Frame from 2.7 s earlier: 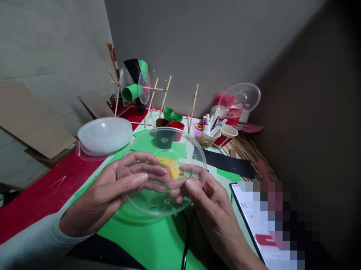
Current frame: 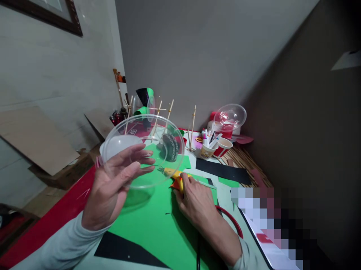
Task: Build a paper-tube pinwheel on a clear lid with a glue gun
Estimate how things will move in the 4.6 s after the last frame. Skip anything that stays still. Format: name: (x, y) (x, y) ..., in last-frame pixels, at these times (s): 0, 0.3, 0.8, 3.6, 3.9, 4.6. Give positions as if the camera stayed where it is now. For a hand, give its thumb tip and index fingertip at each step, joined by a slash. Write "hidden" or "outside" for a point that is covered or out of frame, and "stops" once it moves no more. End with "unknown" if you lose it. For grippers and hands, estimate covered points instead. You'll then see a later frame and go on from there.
clear round plastic lid: (144, 151) (136, 153) (101, 137) hidden (165, 190) (170, 190)
yellow hot glue gun: (179, 178) (173, 178) (183, 161) hidden (192, 184) (187, 184)
left hand: (141, 160)/(141, 146) (130, 164)/(132, 147) (109, 142)/(104, 131) unknown
right hand: (179, 189)/(181, 183) (178, 188)/(177, 183) (185, 172)/(183, 178) unknown

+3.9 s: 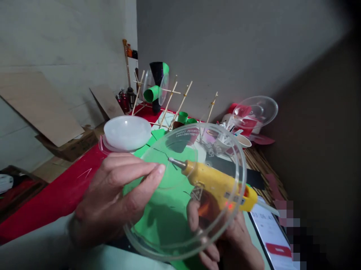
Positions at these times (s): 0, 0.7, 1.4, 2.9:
clear round plastic lid: (185, 192) (189, 191) (205, 172) (159, 150)
yellow hot glue gun: (217, 187) (206, 185) (224, 176) hidden
left hand: (154, 181)/(154, 164) (150, 193)/(166, 180) (128, 184)/(155, 141) (157, 153)/(158, 144)
right hand: (229, 208)/(196, 221) (219, 197)/(181, 201) (239, 186)/(212, 219) unknown

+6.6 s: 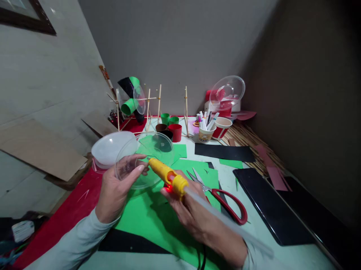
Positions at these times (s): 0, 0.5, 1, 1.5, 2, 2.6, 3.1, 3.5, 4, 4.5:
clear round plastic lid: (145, 160) (145, 160) (122, 149) (112, 149) (114, 153) (126, 160) (146, 188) (192, 200) (207, 193) (207, 190)
yellow hot glue gun: (168, 177) (176, 170) (184, 163) (180, 170) (174, 178) (174, 190) stops
black smartphone with pale edge: (316, 218) (316, 218) (316, 218) (316, 218) (316, 218) (316, 218) (316, 218) (316, 218) (309, 209) (294, 212)
left hand: (147, 163)/(145, 157) (147, 165)/(144, 157) (126, 152)/(122, 144) (102, 153)/(106, 138) (103, 161)/(102, 146) (122, 165)/(123, 152) (144, 181)/(142, 177) unknown

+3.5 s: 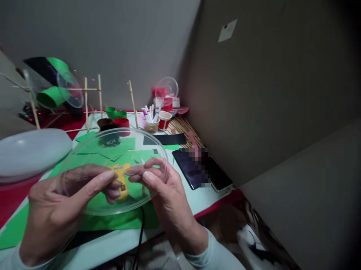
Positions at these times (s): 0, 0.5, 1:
clear round plastic lid: (113, 171) (138, 168) (138, 166)
black smartphone with pale edge: (215, 173) (210, 166) (204, 170)
right hand: (141, 173)/(145, 168) (210, 173)/(212, 163) (200, 175)/(208, 164)

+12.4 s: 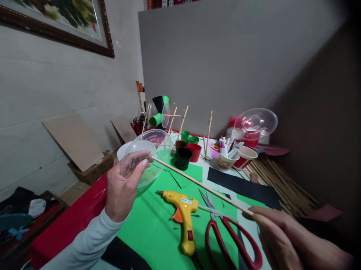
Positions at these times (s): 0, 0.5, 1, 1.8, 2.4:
clear round plastic lid: (146, 157) (148, 159) (156, 166) (142, 153) (147, 163)
long wooden stick: hidden (202, 187) (204, 189) (214, 172) (216, 168)
left hand: (148, 158)/(149, 154) (151, 160)/(151, 155) (157, 166)/(158, 161) (138, 149)/(137, 143) (132, 159)/(131, 153)

